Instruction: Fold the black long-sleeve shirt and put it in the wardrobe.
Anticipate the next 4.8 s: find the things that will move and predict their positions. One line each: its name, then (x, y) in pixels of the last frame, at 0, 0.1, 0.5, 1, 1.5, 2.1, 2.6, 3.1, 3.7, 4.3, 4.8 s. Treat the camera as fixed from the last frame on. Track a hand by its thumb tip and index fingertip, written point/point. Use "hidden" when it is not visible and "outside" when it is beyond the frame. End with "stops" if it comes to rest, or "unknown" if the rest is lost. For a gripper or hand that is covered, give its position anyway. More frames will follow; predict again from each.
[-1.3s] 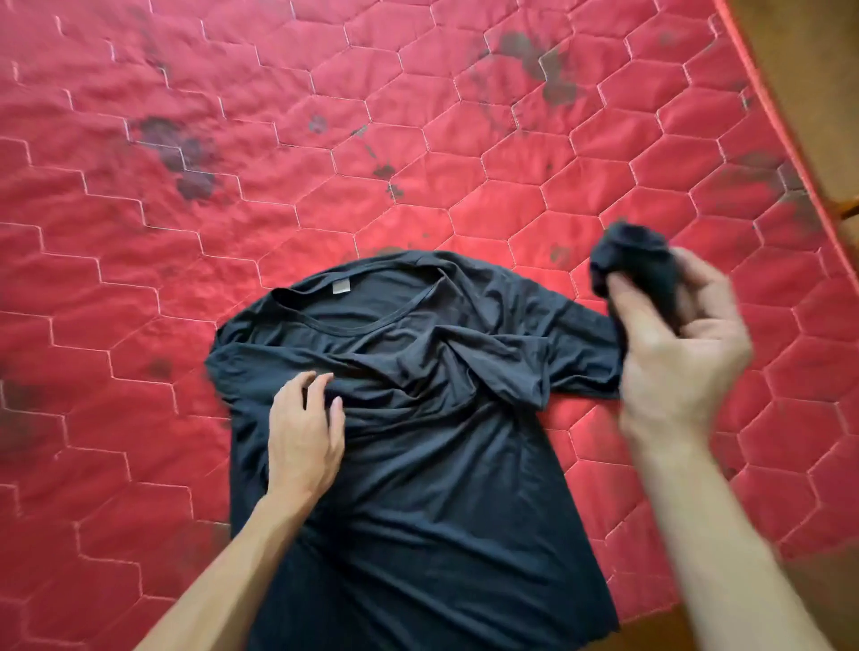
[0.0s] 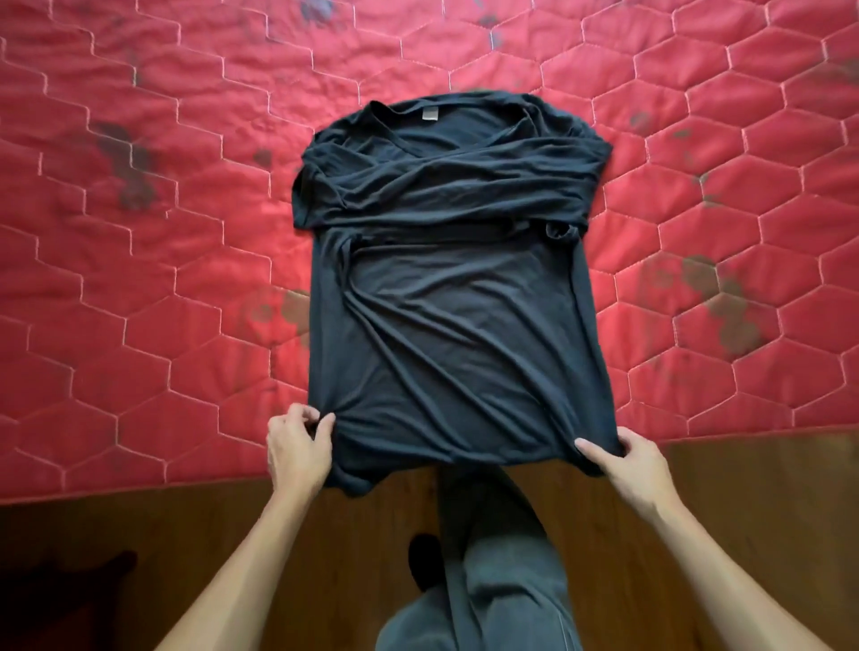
black long-sleeve shirt: (454, 295) (454, 300) (468, 353) (468, 345) (475, 344) (458, 190) (453, 203) (374, 157) (366, 196) (356, 152) (371, 160)
left hand: (331, 416)/(320, 422) (319, 419)/(311, 428) (333, 478)/(346, 496) (388, 480)/(346, 475) (356, 474)/(359, 478) (280, 120)/(312, 142) (392, 204)/(344, 186) (274, 154)/(306, 163) (332, 223)/(294, 235) (287, 143)/(302, 162) (345, 158)/(300, 167)
right hand: (578, 444)/(588, 441) (591, 449)/(589, 456) (655, 481)/(644, 512) (639, 506)/(624, 496) (640, 477)/(611, 469) (620, 103)/(606, 109) (542, 218)/(553, 219) (301, 162)/(324, 128) (387, 251)/(398, 258) (424, 139)/(411, 148) (398, 169)/(439, 206)

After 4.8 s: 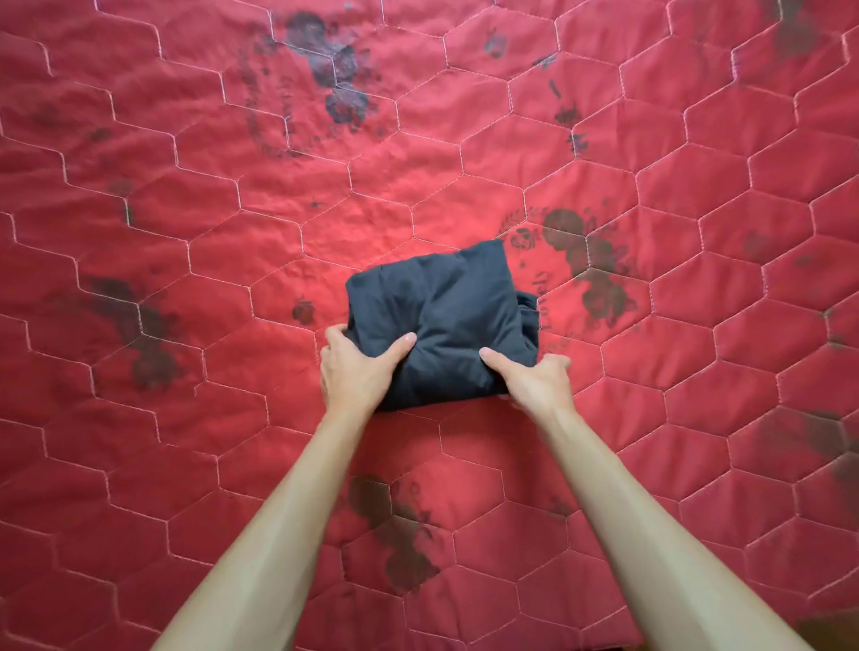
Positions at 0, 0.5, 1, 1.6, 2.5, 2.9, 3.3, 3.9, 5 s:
black long-sleeve shirt: (440, 326) (440, 398) hidden hidden hidden hidden hidden hidden hidden
left hand: (414, 336)/(350, 331) (381, 433)/(385, 406) unknown
right hand: (479, 347)/(521, 369) (534, 479)/(506, 406) unknown

